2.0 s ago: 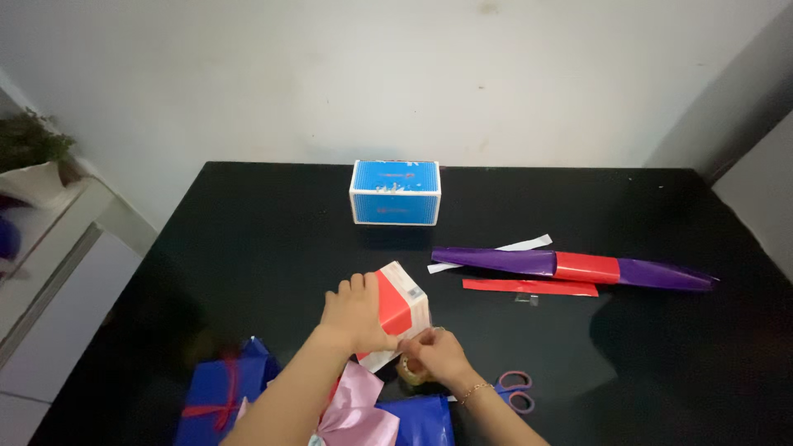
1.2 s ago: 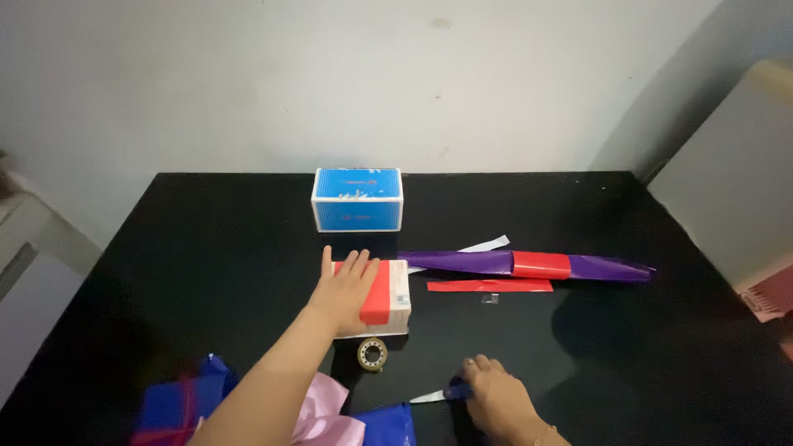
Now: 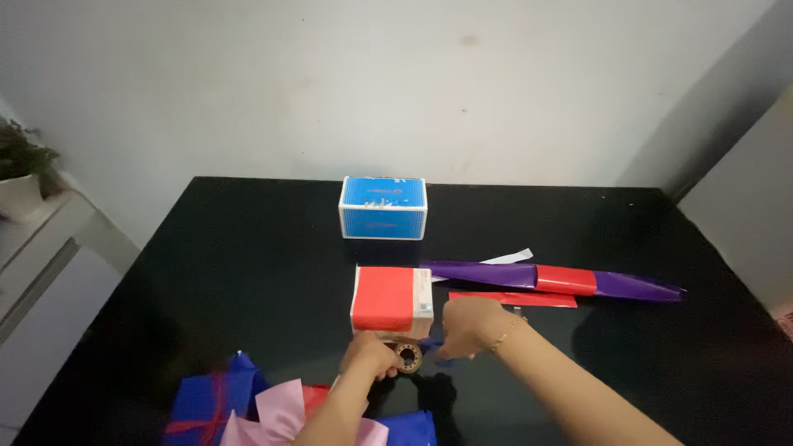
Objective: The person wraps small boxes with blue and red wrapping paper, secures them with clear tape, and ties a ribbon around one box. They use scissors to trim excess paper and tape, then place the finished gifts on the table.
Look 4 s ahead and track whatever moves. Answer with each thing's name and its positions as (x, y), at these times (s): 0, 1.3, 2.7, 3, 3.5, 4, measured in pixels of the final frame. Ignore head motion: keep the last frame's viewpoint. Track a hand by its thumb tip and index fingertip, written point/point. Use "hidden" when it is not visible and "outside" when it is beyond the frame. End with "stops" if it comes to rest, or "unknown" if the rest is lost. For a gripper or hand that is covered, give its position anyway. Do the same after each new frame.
small box wrapped in blue and red paper: (392, 302) (392, 302) (393, 311) (401, 299) (403, 324) (405, 324)
roll of clear tape: (406, 357) (414, 371) (381, 288) (367, 278) (370, 302) (389, 298)
blue-handled scissors: (430, 346) hidden (445, 389) stops
left hand: (399, 364)/(392, 366) (409, 379)/(401, 379) (380, 295)/(378, 301) (365, 287)/(367, 295) (369, 305)/(372, 316) (385, 304)/(374, 305)
right hand: (440, 357)/(467, 355) (444, 343)/(444, 333) (412, 303)/(430, 299) (418, 331)/(440, 277) (411, 317)/(440, 302) (403, 310)/(427, 266)

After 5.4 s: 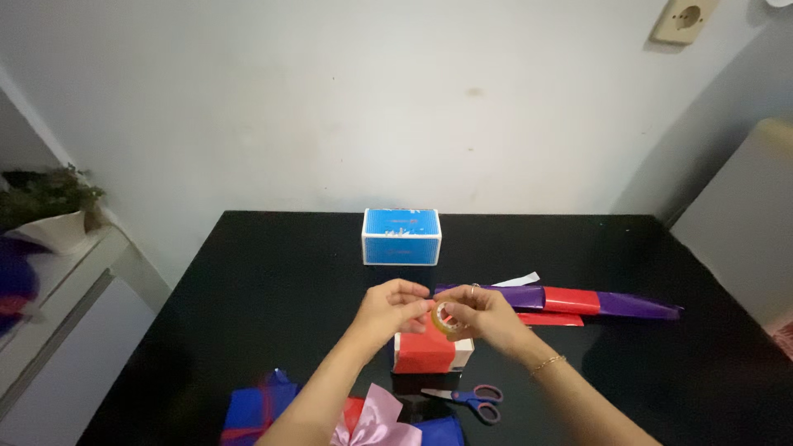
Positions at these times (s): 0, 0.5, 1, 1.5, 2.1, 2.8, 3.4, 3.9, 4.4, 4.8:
roll of clear tape: (447, 317) (451, 321) (468, 305) (462, 297) hidden hidden hidden (445, 321) hidden hidden
left hand: (426, 303)/(425, 294) (430, 309)/(427, 289) (433, 294)/(414, 269) (417, 288)/(397, 271) (429, 326)/(405, 310) (429, 328)/(399, 307) (427, 328)/(418, 303) (426, 331)/(417, 307) (426, 333)/(412, 302) (423, 332)/(409, 298)
right hand: (448, 305)/(439, 302) (452, 311)/(438, 301) (456, 277)/(454, 308) (437, 293)/(437, 299) (444, 309)/(447, 314) (421, 307)/(431, 308) (418, 305)/(443, 305) (429, 318)/(441, 320) (434, 298)/(446, 303) (432, 300)/(447, 316)

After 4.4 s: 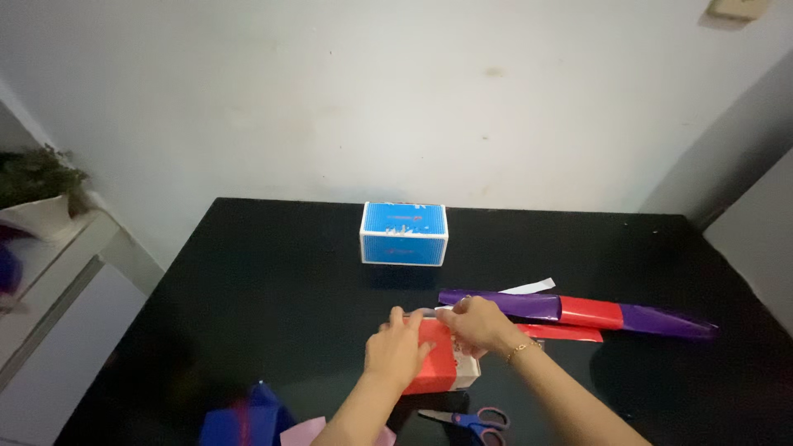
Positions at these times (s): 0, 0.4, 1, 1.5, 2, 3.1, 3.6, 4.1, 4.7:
roll of clear tape: hidden hidden hidden (442, 340) (443, 333) (452, 335) (456, 337) (393, 307) (384, 305)
blue-handled scissors: (471, 421) (471, 421) (471, 421) (467, 424) (514, 412) (472, 290) (462, 298) (527, 385) (535, 433)
left hand: (432, 349)/(418, 313) (429, 348)/(415, 309) (442, 317)/(437, 326) (439, 327)/(436, 340) (452, 345)/(445, 345) (455, 334)/(448, 336) (459, 335)/(451, 338) (394, 307)/(402, 314) (380, 304)/(389, 313)
right hand: (442, 311)/(455, 314) (440, 313)/(456, 329) (437, 328)/(447, 343) (491, 445)/(484, 418) (536, 425)/(538, 409) (499, 291)/(474, 271) (489, 292)/(468, 278) (543, 399)/(555, 381) (540, 394)/(546, 383)

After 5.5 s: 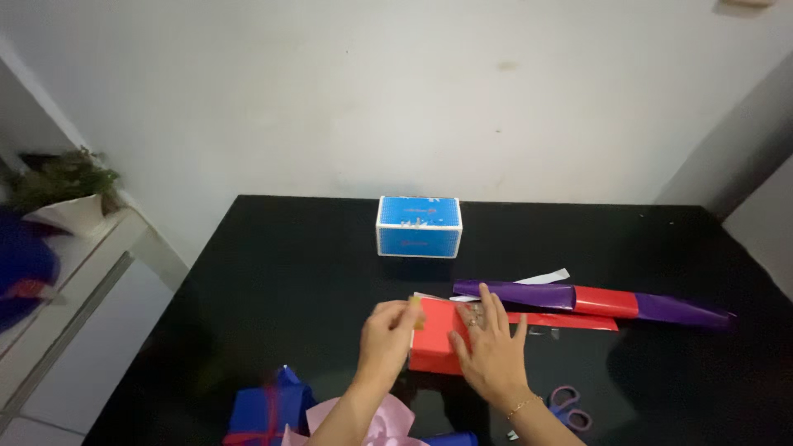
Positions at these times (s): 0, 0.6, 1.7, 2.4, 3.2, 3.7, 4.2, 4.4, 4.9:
small box wrapped in blue and red paper: (446, 334) (449, 340) (454, 348) (459, 356) (455, 351) (451, 354) (460, 365) stops
roll of clear tape: (416, 313) (438, 332) (522, 432) stops
red paper strip: (553, 321) (553, 321) (553, 321) (553, 321) (553, 321) (559, 348) (499, 308) (493, 306) (481, 352)
left hand: (414, 305)/(420, 317) (431, 318)/(446, 331) (412, 303)/(406, 312) (438, 355)/(405, 337) (424, 349)/(390, 328) (422, 337)/(416, 321) (497, 310)/(492, 306) (474, 308)/(476, 307) (465, 334)/(465, 323)
right hand: (453, 336)/(461, 300) (465, 329)/(475, 307) (495, 306)/(492, 329) (495, 326)/(485, 358) (527, 328)/(528, 318) (522, 338)/(524, 332) (496, 278)/(490, 287) (512, 267)/(525, 262) (497, 319)/(479, 298)

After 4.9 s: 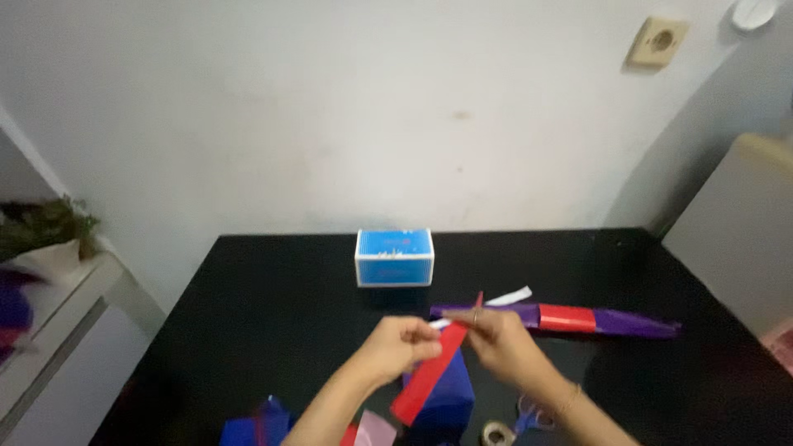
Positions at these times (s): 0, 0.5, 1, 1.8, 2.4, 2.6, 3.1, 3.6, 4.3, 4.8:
red paper strip: (444, 349) (423, 372) (427, 375) (419, 369) (432, 364) (431, 370) (427, 372) (432, 366) (433, 366) (434, 372)
left hand: (439, 350)/(439, 341) (428, 343)/(421, 329) (427, 344)/(424, 344) (406, 329)/(415, 341) (421, 345)/(420, 339) (422, 358)/(413, 349) (416, 366)/(408, 360) (420, 374)/(416, 369) (420, 393)/(416, 389) (424, 410)/(422, 391)
right hand: (465, 332)/(449, 315) (448, 329)/(447, 342) (435, 334)/(444, 342) (421, 356)/(422, 345) (438, 345)/(443, 353) (434, 358)/(441, 362) (426, 364)/(436, 364) (492, 392)/(497, 391) (534, 363)/(526, 354) (526, 348)/(530, 349)

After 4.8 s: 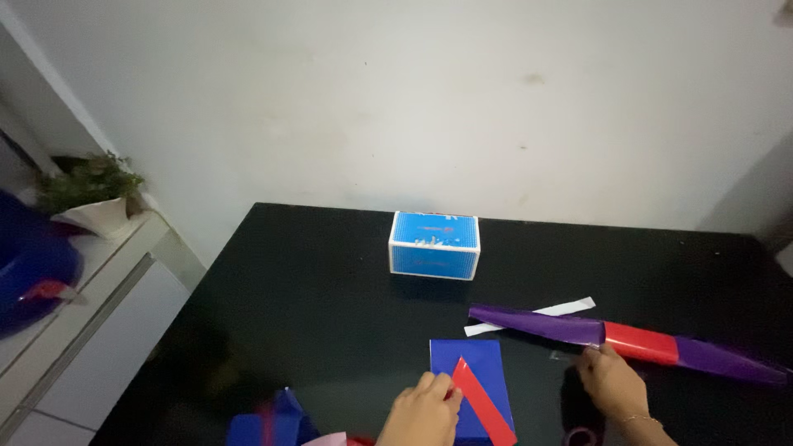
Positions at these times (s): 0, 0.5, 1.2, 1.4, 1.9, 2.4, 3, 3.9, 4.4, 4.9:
roll of clear tape: hidden hidden hidden hidden hidden hidden (547, 399) (489, 389) (478, 387) (489, 386)
red paper strip: (473, 391) (473, 392) (473, 402) (475, 397) (473, 400) (486, 412) stops
small piece of clear tape: (582, 357) (542, 357) (459, 381) hidden hidden hidden hidden hidden hidden hidden
left hand: (456, 422)/(456, 400) (450, 412)/(458, 396) (440, 412)/(451, 399) (439, 410)/(452, 407) (443, 399)/(454, 400) (434, 368)/(444, 370) (506, 365)/(507, 355) (484, 398)/(482, 380) (478, 393)/(479, 384) (490, 413)/(485, 392)
right hand: (582, 364)/(585, 365) (548, 355)/(544, 357) (462, 391)/(463, 385) (465, 390)/(473, 365) (469, 414)/(469, 366) (547, 410)/(544, 406) (560, 393)/(561, 387) (507, 393)/(499, 373) (502, 405)/(494, 381) (513, 392)/(501, 378)

